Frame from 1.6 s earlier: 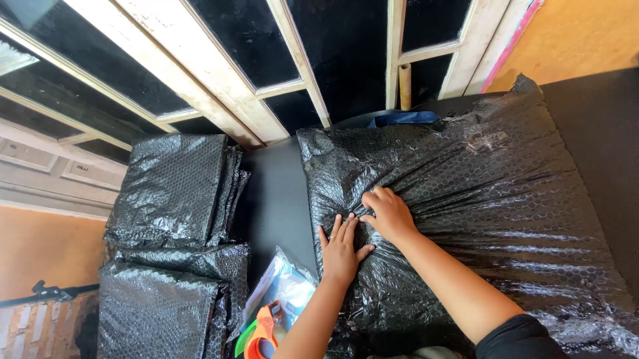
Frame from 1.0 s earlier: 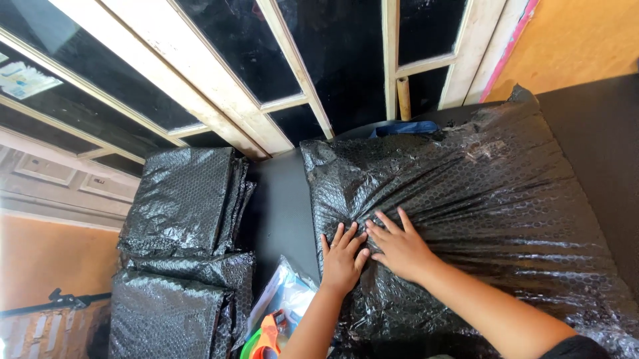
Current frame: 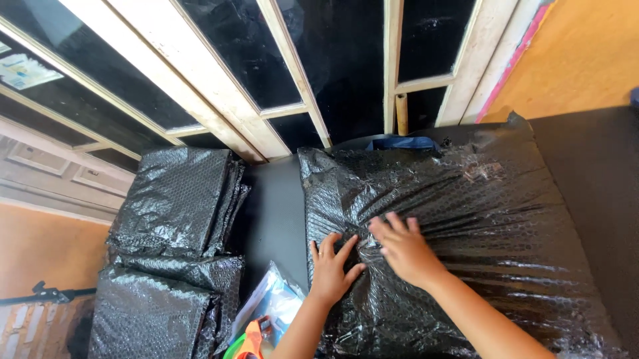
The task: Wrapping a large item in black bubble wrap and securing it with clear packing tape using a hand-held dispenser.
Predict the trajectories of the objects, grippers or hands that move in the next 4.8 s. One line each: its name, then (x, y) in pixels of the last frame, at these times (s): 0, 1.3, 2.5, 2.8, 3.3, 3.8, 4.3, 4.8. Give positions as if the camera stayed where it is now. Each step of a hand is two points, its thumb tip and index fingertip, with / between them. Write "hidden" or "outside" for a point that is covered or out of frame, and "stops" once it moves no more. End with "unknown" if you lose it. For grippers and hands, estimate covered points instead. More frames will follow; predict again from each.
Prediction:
orange tape dispenser with tape roll: (249, 345) (249, 345) (249, 345) (249, 345) (249, 345) (263, 340) (270, 324) outside
left hand: (363, 265)/(355, 237) (376, 304)/(360, 270) (367, 308)/(351, 272) (329, 318)/(307, 291) (335, 333)/(315, 295) (275, 352)/(249, 322) (278, 355)/(249, 317) outside
right hand: (385, 245)/(370, 225) (371, 260)/(366, 254) (378, 275)/(376, 241) (481, 242)/(492, 213) (607, 296)/(606, 297) outside outside outside

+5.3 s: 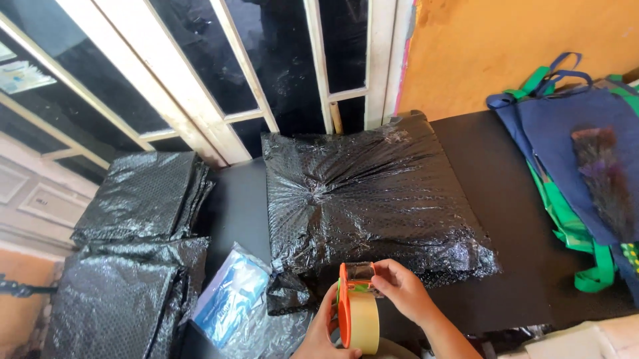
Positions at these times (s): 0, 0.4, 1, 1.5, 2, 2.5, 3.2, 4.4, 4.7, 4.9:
orange tape dispenser with tape roll: (357, 309) (353, 307) (239, 294) (273, 281) (308, 281) (315, 288) (313, 287) (216, 301) (217, 292) (218, 285)
strip of clear tape: hidden hidden hidden hidden hidden hidden (345, 268) (351, 244) (356, 173) (346, 166)
left hand: (359, 350)/(340, 285) (358, 347)/(335, 284) (257, 313)/(221, 289) (287, 311)/(270, 259) (316, 306)/(292, 262) (322, 317)/(315, 307) (318, 318)/(315, 308) (233, 304)/(231, 288) unknown
right hand: (374, 281)/(368, 270) (362, 278)/(363, 253) (365, 252)/(363, 244) (324, 245)/(327, 231) (316, 258)/(315, 252) (330, 259)/(332, 257) (353, 258)/(361, 259) (362, 247)/(367, 236) (342, 216)/(358, 173) (347, 196)/(347, 165)

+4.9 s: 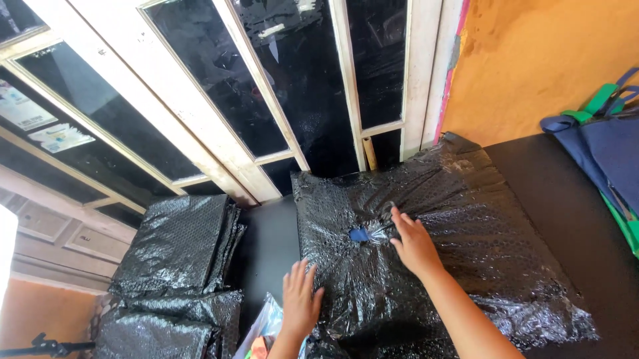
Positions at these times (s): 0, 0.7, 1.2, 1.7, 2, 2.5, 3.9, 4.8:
strip of clear tape: (389, 207) (391, 199) (372, 210) (362, 225) (352, 233) (361, 235) (353, 235) (352, 228)
left hand: (321, 291)/(313, 268) (346, 271)/(347, 241) (359, 251)/(353, 226) (359, 257)/(353, 230) (359, 257)/(355, 232) (359, 258)/(355, 232) (347, 239)/(347, 248) (348, 252)/(349, 236)
right hand: (392, 241)/(392, 208) (378, 235)/(395, 202) (376, 240)/(376, 211) (371, 233)/(370, 222) (356, 237)/(362, 233) (348, 253)/(365, 239) (360, 243)/(365, 240) (344, 280)/(351, 240)

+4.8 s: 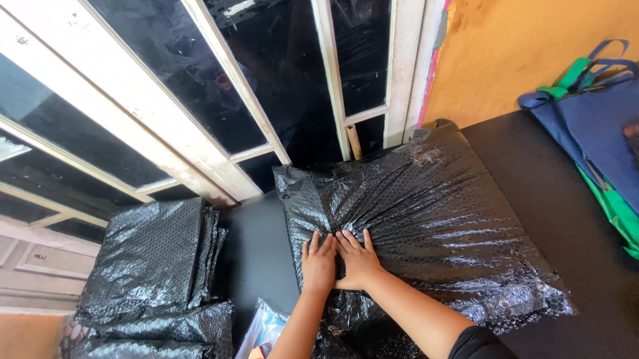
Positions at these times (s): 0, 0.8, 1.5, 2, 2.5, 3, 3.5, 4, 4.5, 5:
orange tape dispenser with tape roll: (258, 353) (258, 353) outside outside outside outside outside outside outside outside
left hand: (333, 254)/(333, 237) (279, 331)/(264, 313) outside outside outside outside outside outside outside outside
right hand: (332, 287)/(336, 241) (456, 265)/(457, 240) (437, 350)/(433, 330) outside outside outside outside (459, 346)/(469, 350) outside (476, 343)/(488, 347)

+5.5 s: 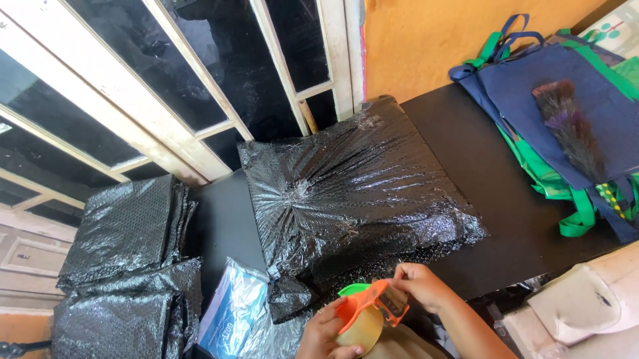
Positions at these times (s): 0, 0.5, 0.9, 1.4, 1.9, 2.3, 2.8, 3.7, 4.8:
orange tape dispenser with tape roll: (365, 314) (371, 312) (385, 318) (406, 317) (428, 306) (430, 295) (389, 297) (331, 345) (418, 350)
strip of clear tape: (396, 294) (463, 285) (515, 296) (515, 284) (497, 290) stops
left hand: (362, 350)/(358, 322) (363, 345)/(356, 324) (377, 346)/(374, 325) (401, 344)/(395, 328) (427, 333)/(418, 317) (429, 322)/(420, 296) (400, 329)/(386, 314) outside/(323, 356) outside
right hand: (390, 283)/(399, 285) (464, 288)/(463, 283) (504, 292)/(497, 288) (493, 288)/(493, 285) (498, 271)/(506, 257) (472, 276)/(474, 259) (420, 289)/(426, 289) (360, 342)/(374, 343) (448, 299)/(463, 304)

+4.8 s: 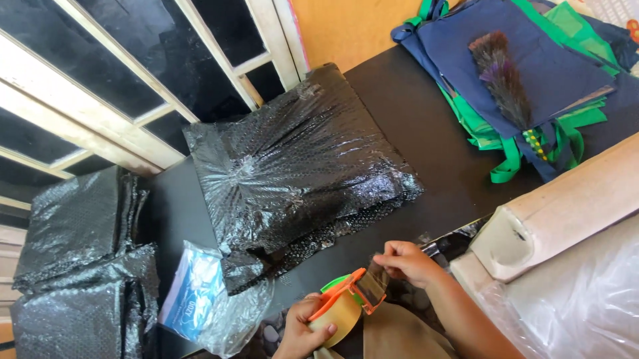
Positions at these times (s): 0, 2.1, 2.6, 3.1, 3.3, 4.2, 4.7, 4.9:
orange tape dispenser with tape roll: (342, 307) (303, 273) (312, 274) (295, 277) (287, 279) (272, 311) (292, 311) (302, 313)
strip of clear tape: (375, 276) (426, 243) stops
left hand: (334, 327)/(324, 324) (294, 293)/(294, 291) (302, 293)/(303, 291) (286, 306)/(285, 295) (280, 310)/(276, 294) (272, 338)/(268, 325) (289, 354)/(282, 333) (295, 343)/(293, 325)

